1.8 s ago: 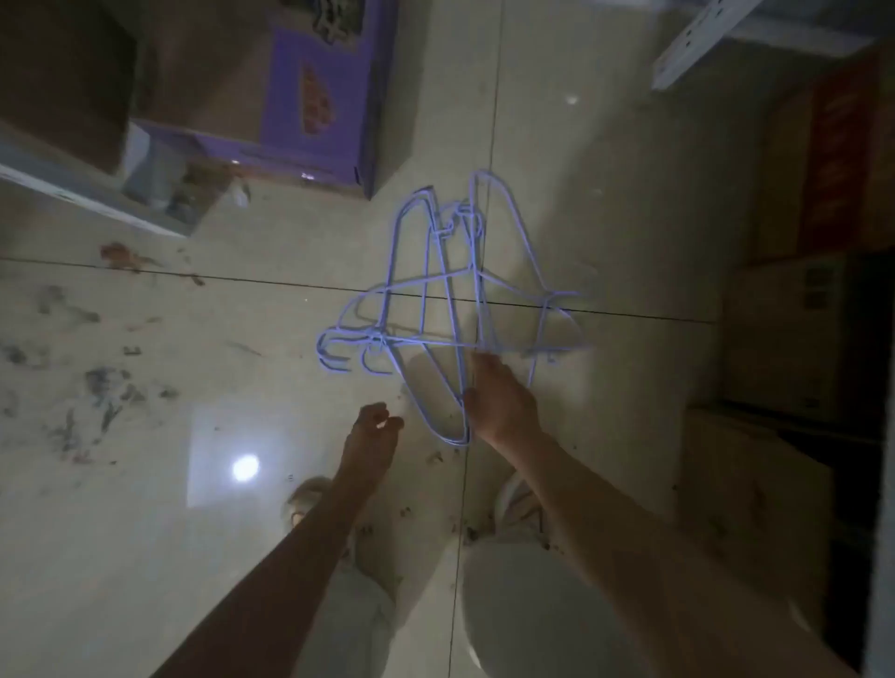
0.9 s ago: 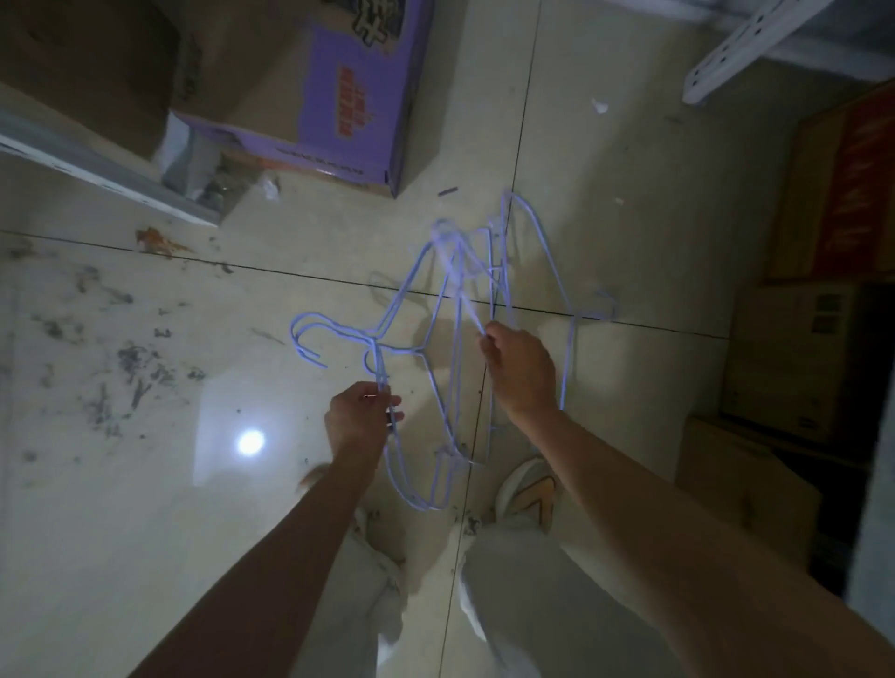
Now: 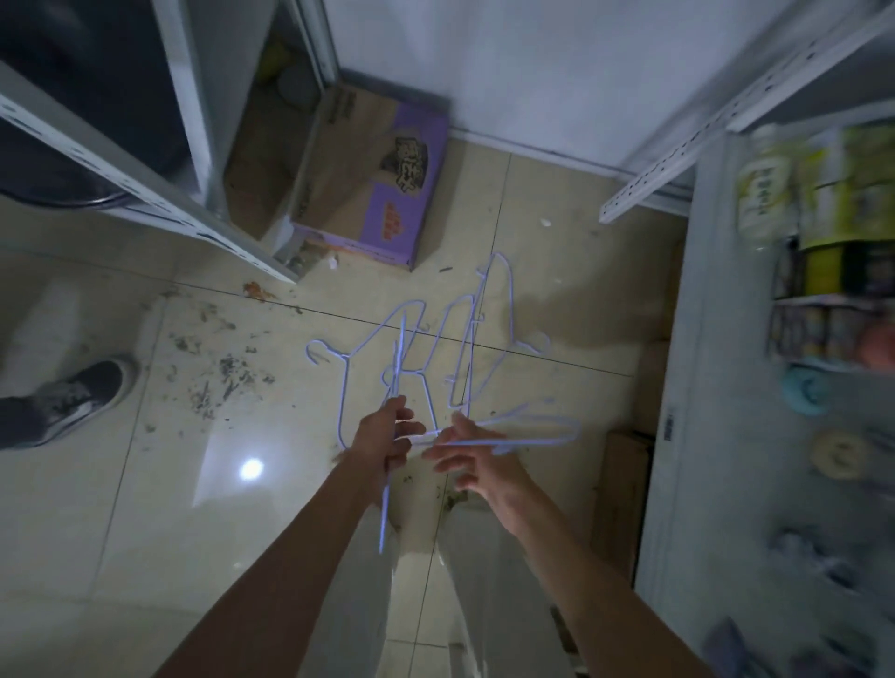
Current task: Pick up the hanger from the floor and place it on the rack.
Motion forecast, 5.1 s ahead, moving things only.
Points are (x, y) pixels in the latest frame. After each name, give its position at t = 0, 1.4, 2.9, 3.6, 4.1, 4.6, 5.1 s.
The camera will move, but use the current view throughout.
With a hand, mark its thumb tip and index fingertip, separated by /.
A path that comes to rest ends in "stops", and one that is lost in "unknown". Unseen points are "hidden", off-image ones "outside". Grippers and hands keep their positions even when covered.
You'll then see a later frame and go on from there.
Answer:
light blue hanger: (445, 370) (445, 370) (445, 370) (445, 370) (445, 370) (446, 373) (452, 393)

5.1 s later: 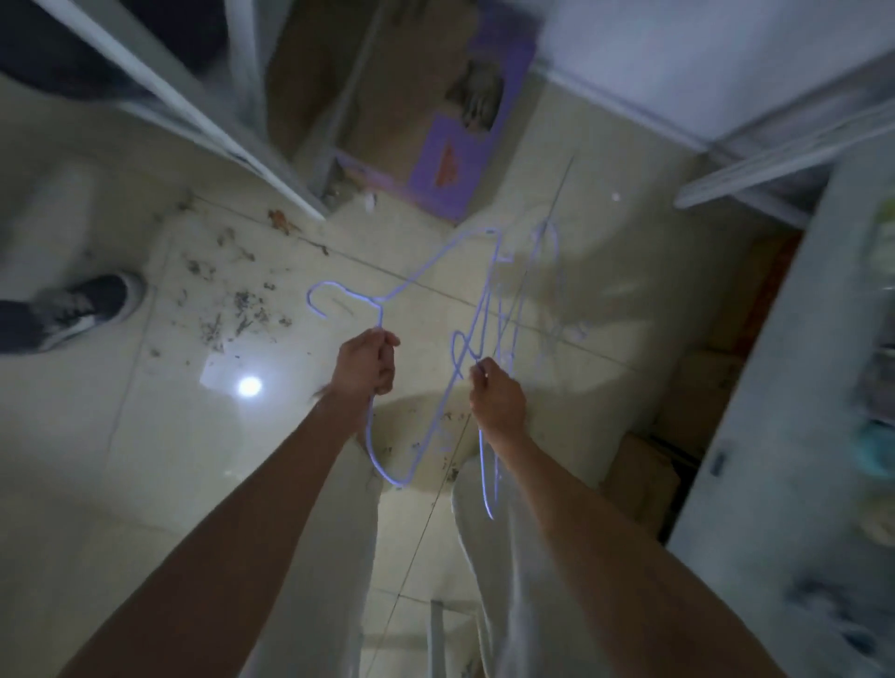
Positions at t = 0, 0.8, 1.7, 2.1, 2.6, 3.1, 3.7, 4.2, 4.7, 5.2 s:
light blue hanger: (420, 343) (468, 565) hidden hidden hidden hidden hidden hidden hidden hidden
light blue hanger: (489, 384) (703, 627) hidden hidden hidden hidden outside hidden hidden hidden
left hand: (378, 333)/(396, 345) (551, 508)/(605, 463) unknown
right hand: (480, 369)/(476, 378) (778, 580)/(778, 644) unknown

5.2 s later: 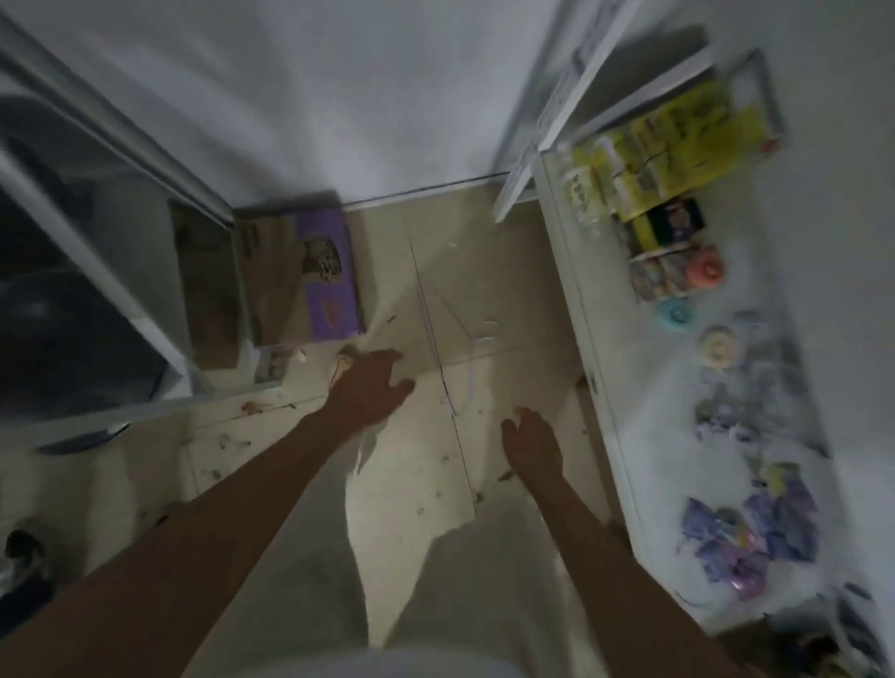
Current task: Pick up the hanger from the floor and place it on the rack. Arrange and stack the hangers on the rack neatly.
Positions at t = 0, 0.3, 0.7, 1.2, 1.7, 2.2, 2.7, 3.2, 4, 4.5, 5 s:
light blue hanger: (450, 343) (450, 343) (448, 342) (434, 342) (447, 280) (555, 468) outside outside outside outside outside
left hand: (408, 384)/(395, 359) (416, 343)/(411, 340) (440, 337)/(427, 343) (415, 328)/(412, 339) (420, 245)/(423, 254) (570, 352)/(566, 374) outside outside outside outside outside
right hand: (509, 422)/(518, 410) (453, 363)/(458, 362) (468, 350)/(477, 352) (459, 339)/(460, 344) (483, 296)/(480, 301) (659, 529)/(650, 530) outside outside outside outside outside

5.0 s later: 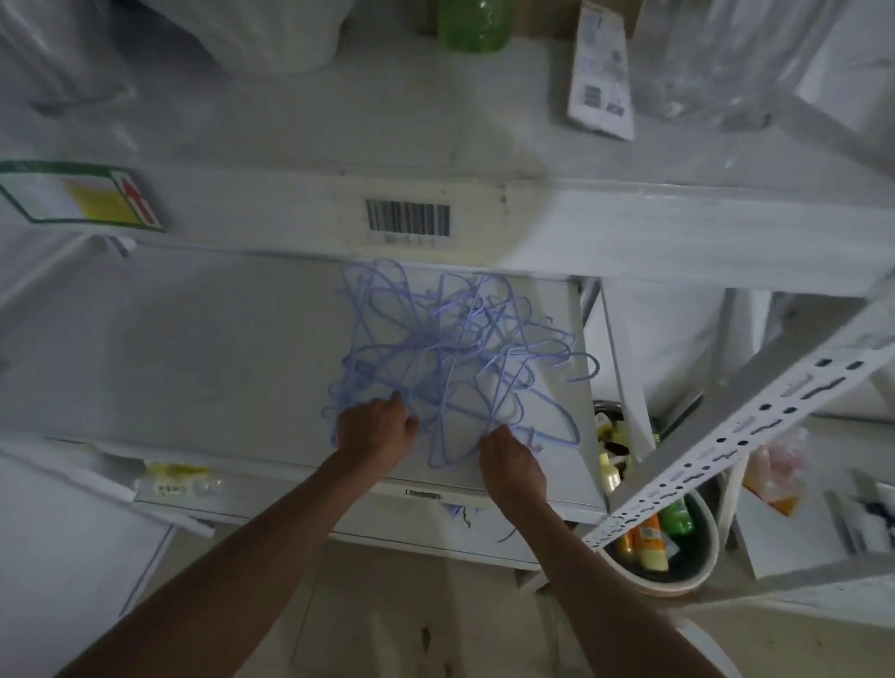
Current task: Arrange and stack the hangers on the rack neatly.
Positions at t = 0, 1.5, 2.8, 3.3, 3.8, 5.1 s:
light blue hanger: (378, 370) (358, 374) (237, 549) (168, 499) (123, 479) (184, 544)
light blue hanger: hidden (475, 383) (265, 510) (337, 465) (305, 412) (194, 549)
left hand: (409, 416)/(391, 406) (390, 397)/(380, 406) (242, 498)/(249, 508) (161, 465)/(185, 428) (117, 452)/(144, 407) (191, 484)/(194, 466)
right hand: (490, 437)/(491, 447) (484, 415)/(490, 442) (243, 448)/(228, 455) (317, 400)/(305, 412) (302, 374)/(315, 387) (179, 448)/(173, 459)

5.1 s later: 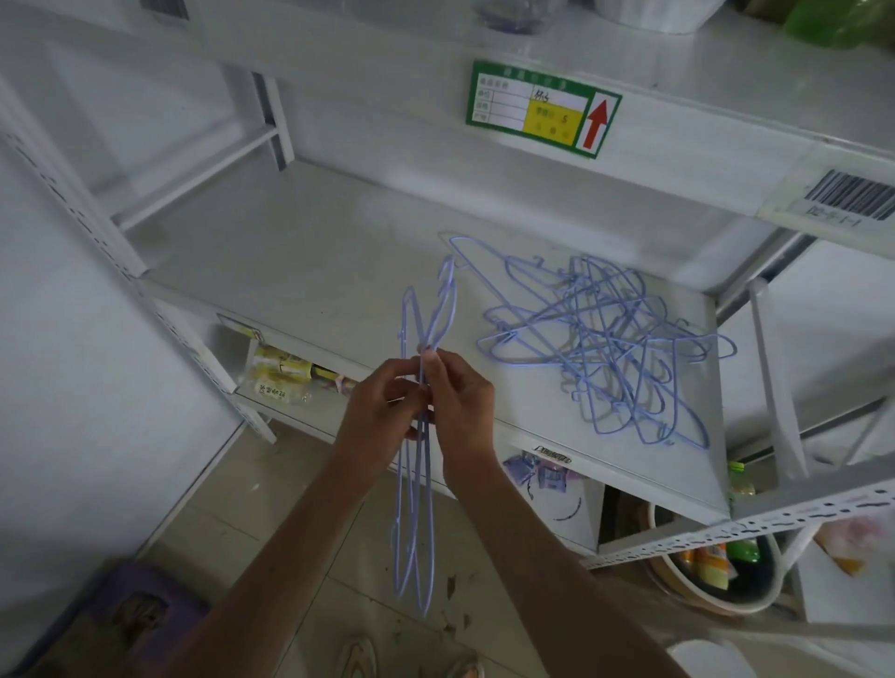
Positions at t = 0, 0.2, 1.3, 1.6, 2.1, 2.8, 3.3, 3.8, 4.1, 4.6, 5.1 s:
light blue hanger: (413, 433) (407, 433) (455, 438) (495, 409) (515, 405) (498, 398) (487, 404) (486, 413) (493, 417) (479, 418) (462, 409)
light blue hanger: (424, 440) (418, 437) (463, 440) (502, 416) (521, 407) (502, 400) (492, 406) (490, 415) (496, 417) (484, 419) (465, 409)
light blue hanger: hidden hidden hidden (657, 345) (649, 348) (647, 360) (691, 326) (693, 364) (702, 378) (616, 334) (562, 324)
left hand: (422, 385)/(433, 370) (418, 398)/(430, 378) (480, 377)/(495, 379) (510, 354)/(524, 361) (541, 352)/(544, 363) (505, 385)/(516, 393) (499, 382)/(508, 389) (498, 386)/(508, 395) (505, 396)/(514, 404) (483, 389)/(493, 397) (474, 372)/(483, 378)
right hand: (426, 351)/(413, 359) (422, 355)/(432, 347) (540, 397)/(524, 385) (629, 405)/(612, 399) (641, 373)/(627, 372) (658, 395)/(663, 394) (717, 335)/(701, 363) (723, 376)/(703, 401) (731, 413)/(716, 418) (633, 354)/(614, 355) (585, 335)/(593, 338)

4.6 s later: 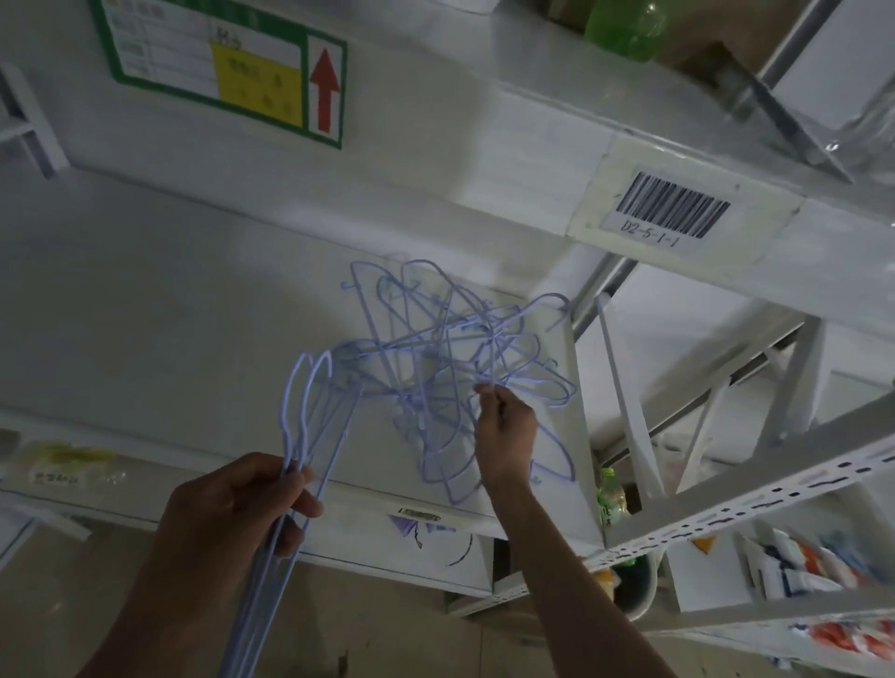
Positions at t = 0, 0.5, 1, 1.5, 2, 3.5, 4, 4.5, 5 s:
light blue hanger: (287, 517) (256, 511) (220, 514) outside outside outside outside outside outside
light blue hanger: (295, 517) (263, 510) (225, 513) outside outside outside outside outside outside
light blue hanger: (468, 370) (418, 359) (423, 354) (301, 402) (177, 445) outside outside outside outside
left hand: (294, 473)/(307, 482) (278, 452)/(290, 459) (248, 450)/(258, 460) outside/(7, 469) outside outside outside/(14, 670) outside outside
right hand: (492, 388)/(474, 391) (447, 367)/(457, 369) (449, 359)/(451, 372) (350, 384)/(371, 407) (262, 402)/(313, 426) outside outside (36, 657)/outside (68, 577)/(7, 634)

